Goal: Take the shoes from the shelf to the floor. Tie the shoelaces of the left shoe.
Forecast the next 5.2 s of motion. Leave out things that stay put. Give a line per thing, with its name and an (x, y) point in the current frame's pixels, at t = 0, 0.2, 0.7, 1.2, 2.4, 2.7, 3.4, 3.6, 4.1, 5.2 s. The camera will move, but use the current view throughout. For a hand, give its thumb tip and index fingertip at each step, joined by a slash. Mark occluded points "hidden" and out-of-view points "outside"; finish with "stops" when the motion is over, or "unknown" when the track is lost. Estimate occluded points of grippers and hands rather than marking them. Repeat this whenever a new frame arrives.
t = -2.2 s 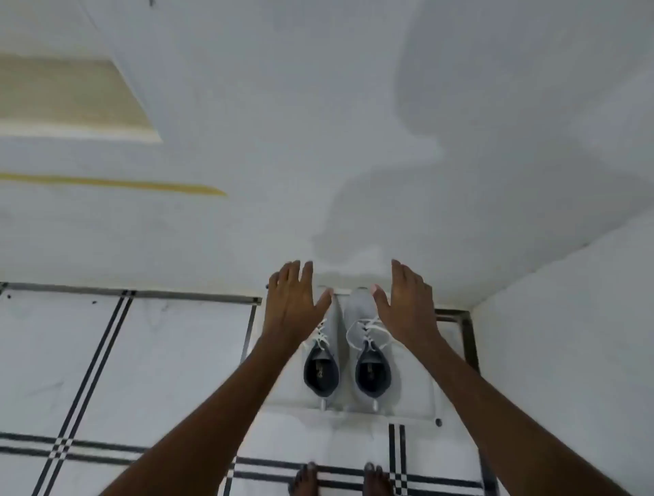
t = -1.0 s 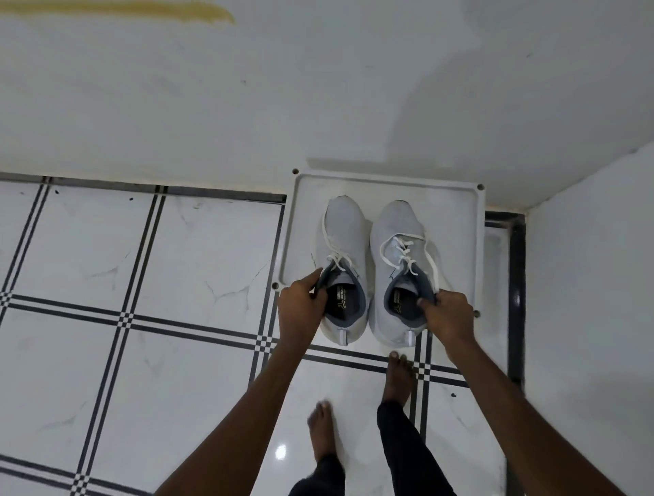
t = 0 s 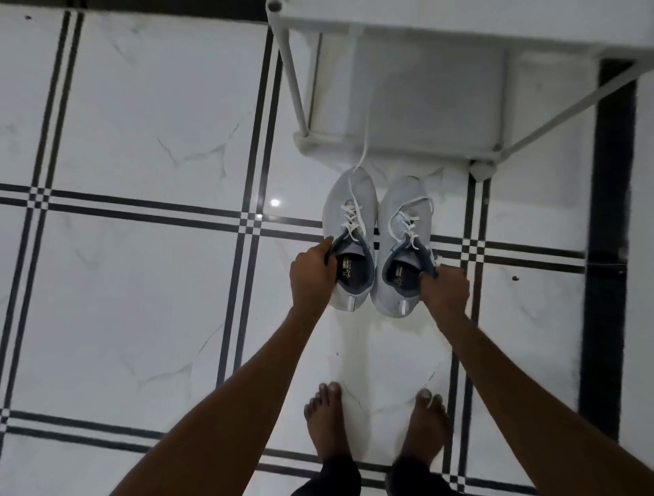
gray sneaker with white laces: (350, 237) (347, 239) (312, 237) (311, 237) (309, 244) (308, 245) (289, 250) (287, 251) (300, 246) (302, 237)
gray sneaker with white laces: (403, 245) (392, 244) (384, 248) stops
left hand: (328, 250)/(331, 235) (327, 252)/(331, 239) (302, 253)/(299, 242) (304, 238)/(300, 236) (280, 238)/(277, 236) (292, 238)/(290, 248) (281, 215)/(288, 219) (293, 221)/(300, 218) (314, 217)/(313, 227) (279, 230)/(272, 219)
right hand: (426, 277)/(424, 283) (412, 271)/(413, 274) (370, 250)/(385, 228) (315, 222)/(318, 227) (343, 227)/(343, 225) (331, 226)/(330, 234) (321, 198)/(318, 198) (314, 199)/(312, 198) (314, 201)/(306, 206) (329, 223)/(324, 216)

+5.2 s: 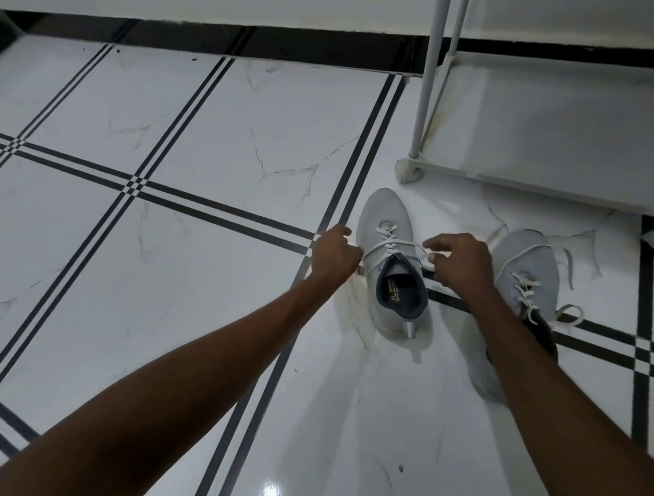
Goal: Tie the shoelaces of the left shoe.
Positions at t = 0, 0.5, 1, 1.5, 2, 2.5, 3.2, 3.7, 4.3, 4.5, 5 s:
gray sneaker with white laces: (392, 262) (394, 263) (394, 267) (394, 268) (395, 267) (395, 267) (394, 268) (397, 260) (392, 264) (391, 264) (380, 275)
left hand: (360, 252)/(352, 239) (381, 257)/(384, 255) (353, 268)/(365, 269) (365, 243)/(371, 248) (381, 239)/(393, 233) (394, 241)/(397, 249) (394, 252)/(393, 251) (358, 255)/(360, 252) (372, 236)/(386, 242) (367, 236)/(378, 246) (358, 278)/(362, 275)
right hand: (429, 258)/(423, 248) (412, 265)/(411, 266) (437, 280)/(430, 279) (422, 259)/(421, 261) (408, 246)/(401, 235) (412, 250)/(395, 233) (411, 251)/(403, 249) (436, 266)/(438, 264) (416, 244)/(407, 244) (414, 228)/(395, 234) (413, 262)/(413, 253)

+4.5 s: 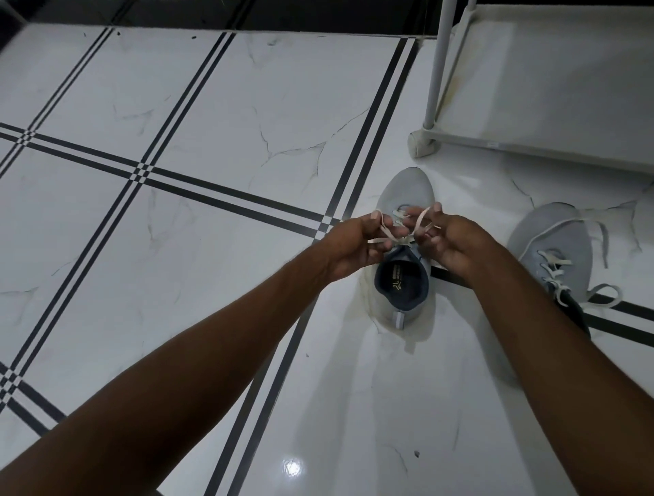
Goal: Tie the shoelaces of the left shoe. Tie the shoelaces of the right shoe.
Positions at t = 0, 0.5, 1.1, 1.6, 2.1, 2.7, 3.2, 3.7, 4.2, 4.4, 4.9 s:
gray sneaker with white laces: (404, 245) (393, 257) stops
gray sneaker with white laces: (553, 281) (553, 281) (553, 281) (582, 297) (581, 300) (579, 299) (620, 298) (625, 300) (609, 301) (614, 301) (583, 299)
left hand: (377, 215)/(389, 226) (369, 261)/(373, 257) (390, 194)/(394, 200) (542, 292)/(553, 278) (483, 278)/(487, 281) (526, 278)/(520, 270) (566, 278)/(576, 272) (580, 244)/(578, 245) (536, 267)/(551, 254) (563, 257)/(555, 249) (474, 265)/(473, 254)
right hand: (429, 205)/(408, 213) (428, 243)/(428, 233) (441, 210)/(438, 221) (598, 311)/(583, 302) (622, 322)/(619, 325) (594, 285)/(588, 296) (618, 209)/(604, 213) (578, 244)/(562, 249) (562, 262)/(556, 275) (557, 267)/(543, 270) (649, 278)/outside

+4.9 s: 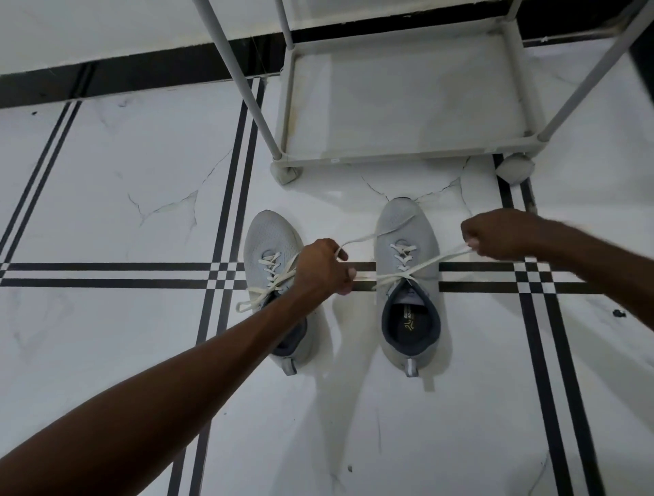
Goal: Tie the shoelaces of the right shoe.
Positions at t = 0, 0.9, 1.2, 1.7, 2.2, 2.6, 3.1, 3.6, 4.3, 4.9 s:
left hand: (345, 272)/(344, 261) (389, 281)/(387, 279) (390, 282)/(391, 277) (365, 288)/(370, 288) (375, 261)/(379, 264) (403, 251)/(404, 255) (399, 263)/(403, 262) (407, 247)/(411, 258) (412, 268)/(418, 264) (395, 252)/(404, 258)
right hand: (474, 242)/(477, 248) (472, 278)/(485, 269) (425, 285)/(417, 274) (457, 294)/(446, 291) (451, 279)/(444, 280) (415, 257)/(412, 254) (413, 265)/(401, 251) (411, 269)/(410, 256) (418, 271)/(407, 268) (428, 242)/(424, 242)

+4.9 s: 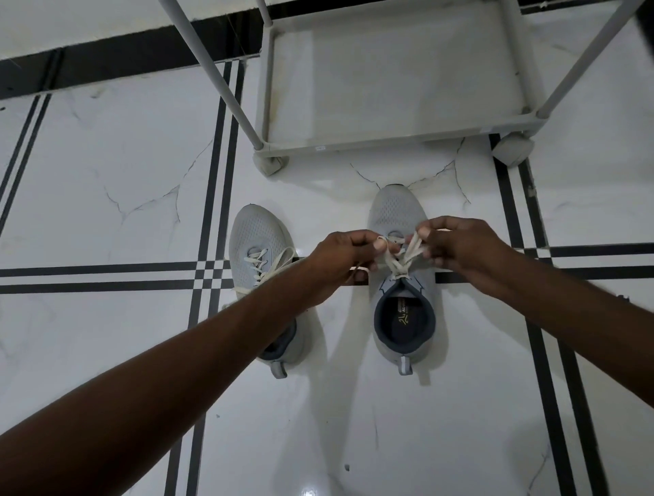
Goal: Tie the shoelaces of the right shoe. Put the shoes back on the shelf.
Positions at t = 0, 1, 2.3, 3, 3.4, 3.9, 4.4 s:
gray sneaker with white laces: (264, 284) (264, 284) (299, 284) hidden hidden hidden outside
gray sneaker with white laces: (402, 275) (399, 280) (360, 271) hidden hidden hidden outside
left hand: (385, 245)/(395, 251) (364, 295)/(364, 307) (287, 328)/(282, 303) unknown
right hand: (420, 233)/(417, 233) (423, 249)/(425, 252) (371, 305)/(379, 273) unknown

